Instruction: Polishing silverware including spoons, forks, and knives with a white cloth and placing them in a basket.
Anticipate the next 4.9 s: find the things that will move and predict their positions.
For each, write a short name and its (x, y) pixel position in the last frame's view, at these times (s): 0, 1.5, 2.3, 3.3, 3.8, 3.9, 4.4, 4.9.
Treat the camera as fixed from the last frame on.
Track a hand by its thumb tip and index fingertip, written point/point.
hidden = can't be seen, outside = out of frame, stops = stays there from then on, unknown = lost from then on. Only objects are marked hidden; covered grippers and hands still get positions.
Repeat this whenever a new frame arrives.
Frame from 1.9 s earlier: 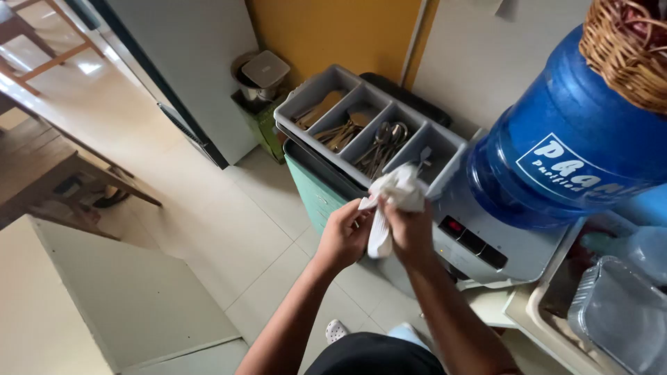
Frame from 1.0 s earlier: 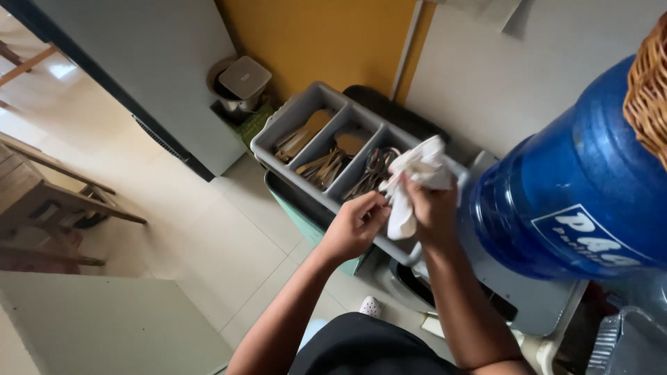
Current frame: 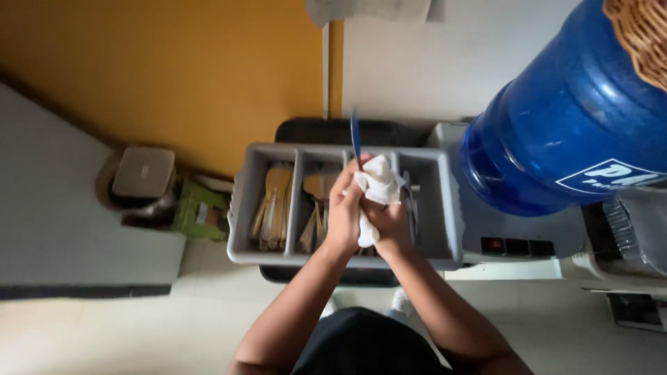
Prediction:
white cloth: (377, 190) (300, 216) (459, 297) outside outside outside outside outside
metal table knife: (356, 146) (266, 193) hidden hidden hidden hidden hidden hidden
left hand: (362, 179)/(370, 162) (264, 210)/(264, 192) (418, 300)/(433, 271) outside outside outside outside outside
right hand: (363, 196)/(363, 186) (287, 219)/(294, 207) (442, 296)/(451, 284) outside outside outside outside outside

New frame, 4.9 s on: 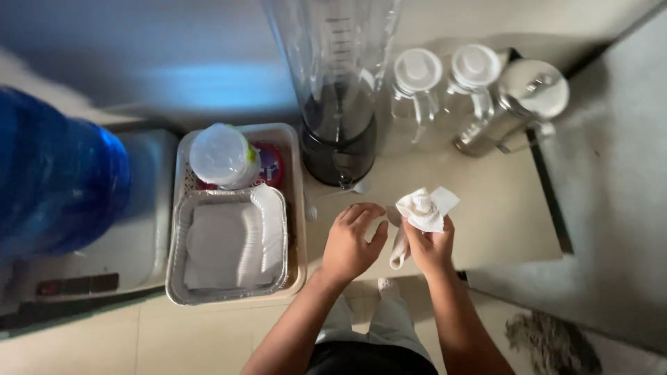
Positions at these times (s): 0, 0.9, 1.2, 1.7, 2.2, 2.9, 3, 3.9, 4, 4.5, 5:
white cloth: (419, 215) (450, 182) (463, 172) (469, 197) (386, 248) outside (195, 373) (527, 223) (546, 215) (584, 178) (626, 158)
white plastic fork: (349, 191) (402, 180) hidden hidden hidden hidden hidden (501, 240) (527, 225) (638, 132) (666, 106)
left hand: (383, 225)/(382, 214) (396, 193)/(395, 183) (446, 197)/(442, 187) (474, 236)/(474, 225) (375, 284)/(374, 276) outside outside (507, 247)/(507, 231) (531, 233)/(533, 218) (612, 152)/(616, 144) (665, 115)/outside
right hand: (406, 219)/(408, 208) (441, 190)/(441, 179) (473, 184)/(461, 147) (465, 189)/(456, 181) (383, 248)/(366, 231) outside/(176, 360) (185, 372)/(180, 355) (515, 221)/(510, 212) (533, 210)/(526, 204) (580, 177)/(578, 165) (600, 155)/(616, 135)

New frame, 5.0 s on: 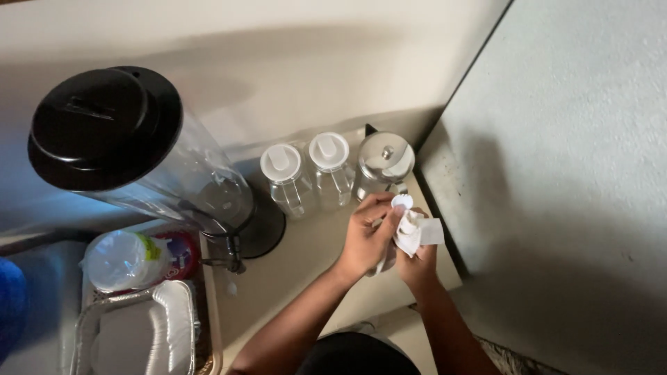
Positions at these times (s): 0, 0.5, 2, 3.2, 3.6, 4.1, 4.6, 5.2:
white cloth: (413, 232) (424, 219) outside outside outside outside outside outside
white plastic fork: (398, 206) (412, 188) hidden hidden hidden outside outside hidden
left hand: (400, 213)/(406, 209) (411, 197)/(414, 199) outside outside outside outside outside outside
right hand: (396, 231)/(401, 215) (411, 223)/(409, 207) outside outside outside outside outside outside

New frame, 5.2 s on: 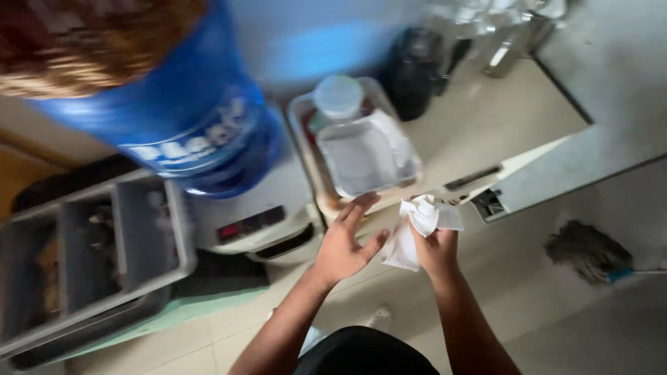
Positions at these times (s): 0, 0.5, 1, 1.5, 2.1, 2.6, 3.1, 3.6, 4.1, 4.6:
white cloth: (422, 222) (520, 194) (497, 143) (490, 101) (480, 101) (484, 97) (503, 81) (531, 81) (529, 72) (503, 105)
white plastic fork: hidden hidden (394, 143) (394, 143) (401, 140) (406, 137) (425, 128) (450, 117) (484, 102) (450, 143)
left hand: (385, 235)/(376, 198) (488, 193)/(487, 175) (481, 140)/(478, 125) (473, 113)/(463, 103) (442, 126)/(422, 120) (425, 130)/(414, 131) (497, 113)/(495, 106) (511, 95)/(516, 99) (518, 94)/(510, 90) (513, 146)/(517, 139)
right hand: (410, 217)/(414, 202) (506, 188)/(510, 178) (484, 145)/(486, 133) (479, 109)/(474, 98) (471, 108)/(464, 101) (475, 103)/(469, 96) (504, 85)/(488, 66) (528, 94)/(516, 80) (521, 79)/(510, 69) (489, 107)/(484, 102)

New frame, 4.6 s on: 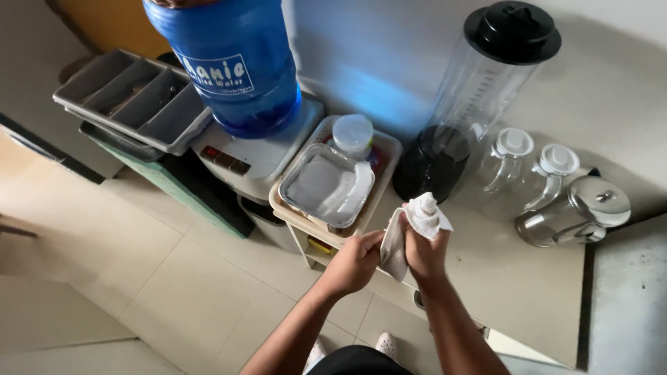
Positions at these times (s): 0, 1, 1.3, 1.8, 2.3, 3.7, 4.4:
white cloth: (417, 224) (238, 232) (233, 205) (240, 146) (182, 141) (171, 106) (175, 111)
white plastic fork: (364, 218) (234, 217) (222, 192) (230, 151) (182, 121) (182, 105) hidden
left hand: (376, 251)/(387, 250) (196, 232)/(204, 226) (190, 208)/(201, 202) (211, 176)/(213, 175) (162, 147)/(170, 129) (158, 106)/(164, 97) (111, 84)/(122, 52)
right hand: (404, 215)/(404, 208) (226, 239)/(226, 227) (227, 201)/(230, 189) (232, 143)/(239, 126) (169, 145)/(176, 135) (166, 105)/(166, 96) (173, 108)/(182, 93)

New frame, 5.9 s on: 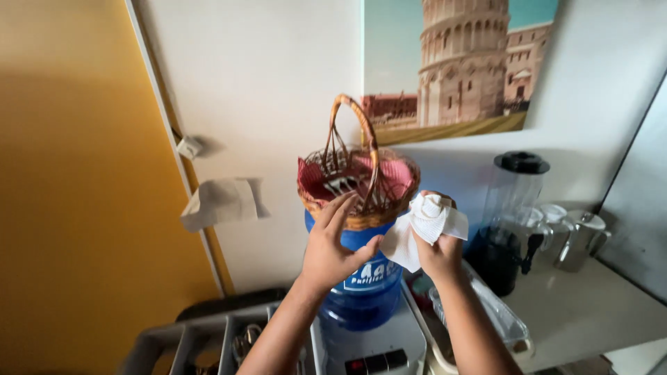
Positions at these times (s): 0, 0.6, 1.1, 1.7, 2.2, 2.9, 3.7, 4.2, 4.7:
white cloth: (425, 224) (423, 195) (412, 172) (397, 151) (440, 157) (555, 219) outside outside (647, 289)
wicker basket with red checkered lining: (357, 185) (357, 185) (357, 185) (353, 185) (393, 176) (494, 220) (634, 265) (601, 271) (587, 272)
left hand: (377, 238)/(355, 195) (379, 211)/(355, 167) (377, 178)/(361, 153) (383, 151)/(380, 134) (417, 156)/(413, 133) (547, 213)/(541, 186) outside outside/(659, 260) (643, 272)/(635, 268)
right hand: (414, 220)/(423, 200) (414, 189)/(423, 168) (405, 166)/(409, 142) (385, 155)/(386, 148) (425, 158)/(430, 137) (532, 223)/(536, 202) outside (654, 288)/(653, 270) (626, 287)/(621, 275)

